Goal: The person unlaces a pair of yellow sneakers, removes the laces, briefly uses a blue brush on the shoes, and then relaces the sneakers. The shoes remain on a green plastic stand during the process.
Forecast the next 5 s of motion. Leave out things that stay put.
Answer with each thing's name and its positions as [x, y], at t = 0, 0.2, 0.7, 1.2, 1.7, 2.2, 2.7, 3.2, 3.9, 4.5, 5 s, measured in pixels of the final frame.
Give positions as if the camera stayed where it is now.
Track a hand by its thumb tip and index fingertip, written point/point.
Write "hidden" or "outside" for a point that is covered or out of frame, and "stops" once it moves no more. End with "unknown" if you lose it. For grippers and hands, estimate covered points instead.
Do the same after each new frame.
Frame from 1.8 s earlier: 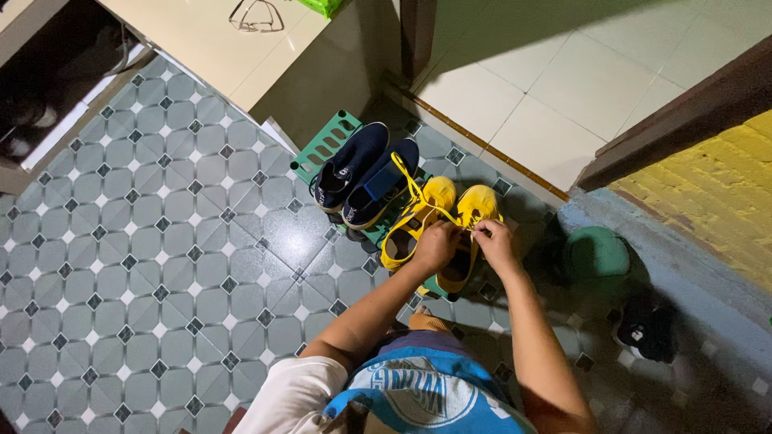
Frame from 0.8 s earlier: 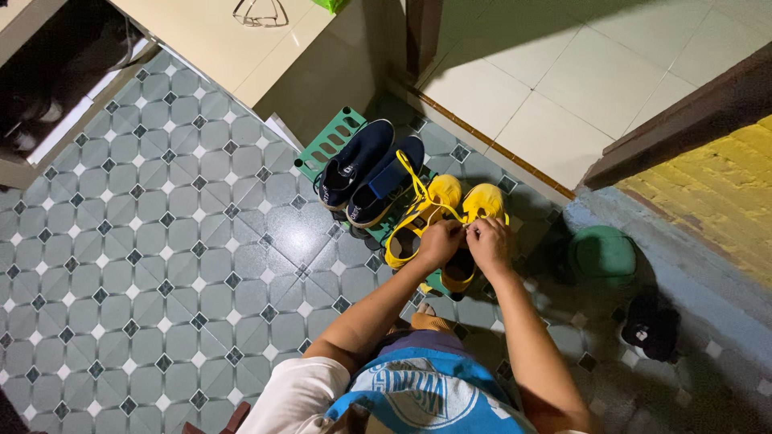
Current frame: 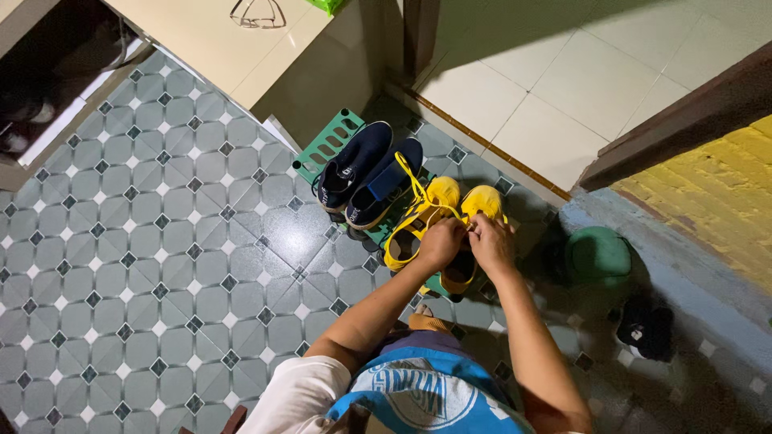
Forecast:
yellow shoelace: [467, 222] [467, 222] [462, 218] stops
left hand: [462, 229]/[460, 227] [465, 230]/[458, 229] [459, 226]/[453, 218] [464, 230]/[459, 225] [454, 215]/[451, 212] [443, 200]/[441, 205] [458, 223]/[458, 214] [466, 229]/[463, 227] [453, 213]/[450, 213] [450, 222]/[448, 213] [460, 231]/[454, 221]
right hand: [470, 234]/[472, 224] [474, 232]/[470, 225] [466, 224]/[467, 220] [450, 204]/[451, 199] [457, 203]/[457, 200] [469, 218]/[469, 214] [453, 205]/[456, 209] [450, 201]/[449, 203] [470, 224]/[470, 221] [466, 223]/[466, 220] [457, 212]/[458, 210]

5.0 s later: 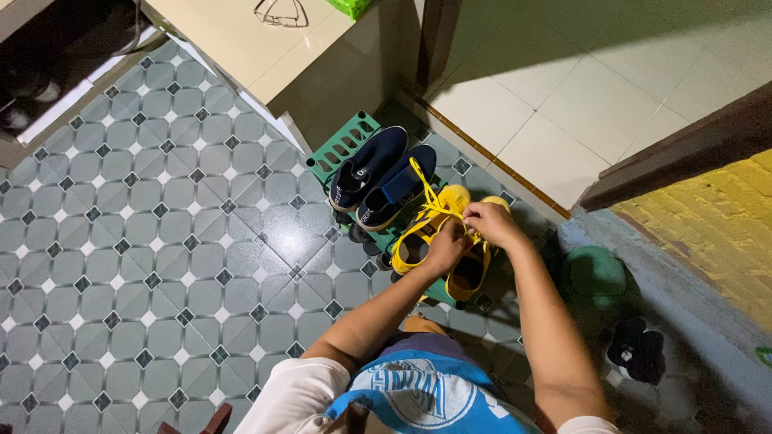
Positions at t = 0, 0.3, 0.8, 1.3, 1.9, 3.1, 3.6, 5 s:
yellow shoelace: [464, 223] [464, 221] [458, 217] [440, 201] [417, 184] [414, 187] [435, 181] [492, 197]
left hand: [467, 239]/[461, 229] [469, 240]/[462, 226] [461, 219]/[461, 219] [430, 187]/[427, 186] [403, 169]/[401, 165] [414, 193]/[416, 188] [436, 184]/[435, 182] [446, 179]/[447, 178]
right hand: [466, 220]/[466, 219] [466, 218]/[465, 217] [460, 213]/[459, 211] [447, 191]/[444, 188] [430, 182]/[426, 180] [419, 190]/[417, 184] [441, 192]/[440, 186] [523, 206]/[528, 204]

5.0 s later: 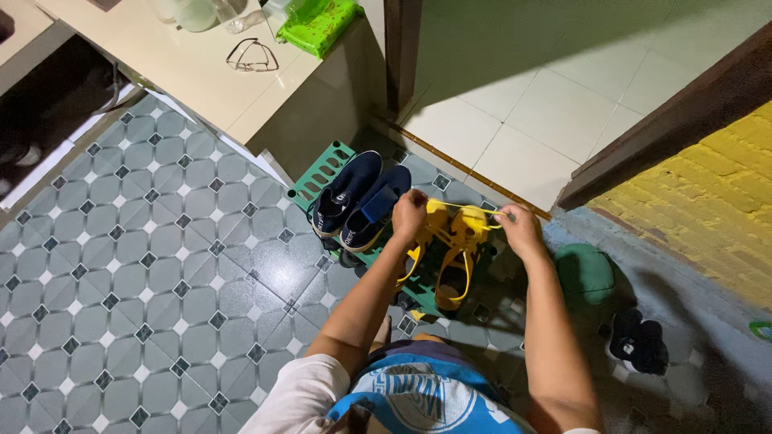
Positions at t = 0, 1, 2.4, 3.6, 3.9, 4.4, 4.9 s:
yellow shoelace: [467, 211] [472, 224] [467, 226] [468, 242] stops
left hand: [422, 199]/[423, 197] [473, 222]/[475, 212] [448, 224]/[451, 214] [463, 257]/[461, 254] [468, 259]/[465, 256] stops
right hand: [497, 217]/[502, 214] [478, 220]/[479, 214] [486, 228]/[489, 221] [474, 265]/[479, 258] stops

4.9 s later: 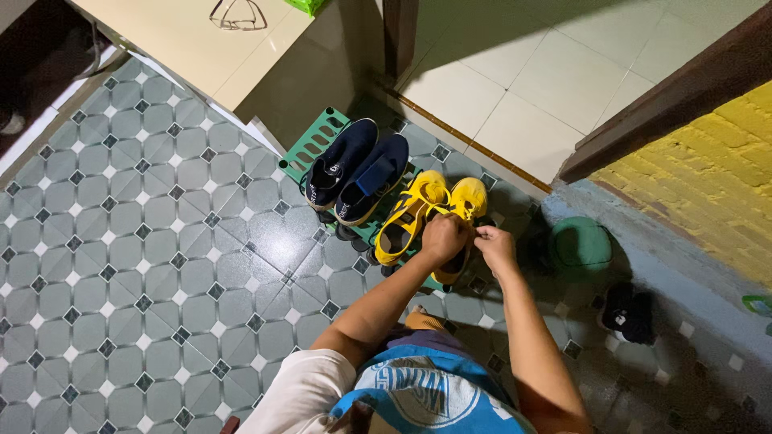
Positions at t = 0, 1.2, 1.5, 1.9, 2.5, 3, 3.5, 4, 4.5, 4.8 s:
left hand: [466, 230]/[460, 227] [465, 235]/[463, 225] [452, 233]/[451, 221] [451, 235]/[449, 228] [448, 237]/[458, 224] [447, 237]/[453, 218] [445, 237]/[447, 219] [446, 235]/[447, 217] [446, 233]/[443, 222] [446, 233]/[440, 224]
right hand: [475, 239]/[473, 231] [478, 231]/[478, 230] [485, 231]/[484, 232] [506, 232]/[503, 235] [507, 230]/[515, 222] [478, 231]/[480, 231] [519, 235]/[522, 237] [477, 236]/[480, 228] [497, 236]/[499, 237] [515, 238]/[518, 241]

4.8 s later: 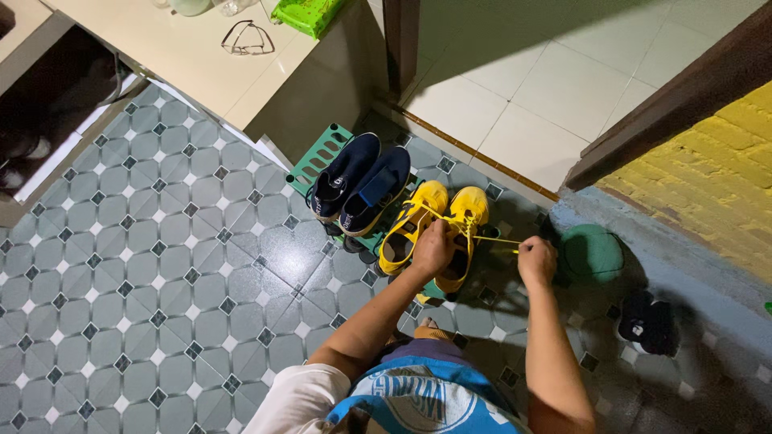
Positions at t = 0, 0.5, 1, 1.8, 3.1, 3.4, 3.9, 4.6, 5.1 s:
left hand: [450, 238]/[444, 228] [454, 237]/[451, 228] [455, 241]/[449, 229] [455, 240]/[451, 231] [458, 230]/[455, 225] [462, 224]/[456, 224] [461, 223]/[457, 224] [456, 220]/[455, 223] [467, 217]/[463, 220]
right hand: [521, 241]/[523, 244] [484, 236]/[482, 251] [480, 236]/[479, 235] [481, 241]/[484, 240] [492, 232]/[490, 240] [483, 232]/[483, 235] [481, 240]/[485, 238] [485, 246]/[488, 248] [493, 244]/[498, 243]

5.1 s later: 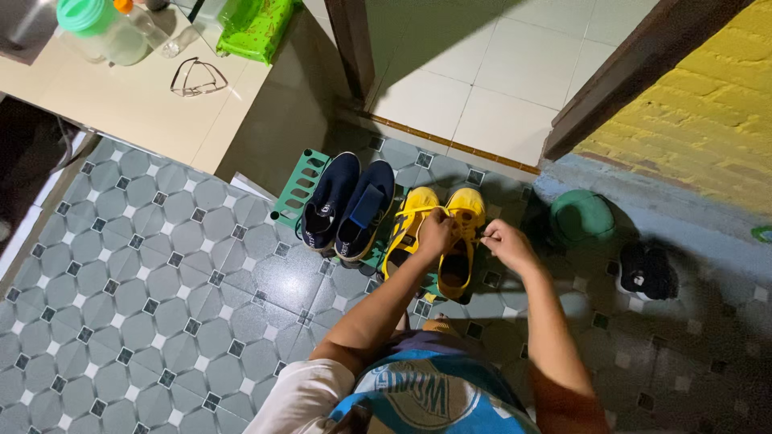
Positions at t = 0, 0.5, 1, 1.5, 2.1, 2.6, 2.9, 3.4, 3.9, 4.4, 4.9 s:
yellow shoelace: [466, 228] [483, 205] [489, 193] [483, 185] [480, 183] [485, 180] [488, 175] [487, 180] [483, 193] [472, 203] [468, 210]
left hand: [452, 217]/[449, 221] [486, 211]/[488, 197] [499, 186]/[498, 186] [489, 174]/[478, 170] [480, 178]/[484, 169] [486, 180]/[481, 166] [490, 172]/[482, 166] [464, 170]/[458, 168] [436, 178]/[431, 172] [412, 180]/[408, 176] [398, 186]/[393, 183]
right hand: [483, 240]/[488, 238] [499, 203]/[497, 194] [507, 167]/[511, 155] [499, 183]/[497, 175] [487, 185]/[481, 177] [496, 179]/[495, 172] [506, 173]/[509, 171] [530, 177]/[531, 177] [543, 188]/[545, 190] [548, 195]/[550, 196] [554, 197]/[555, 200]

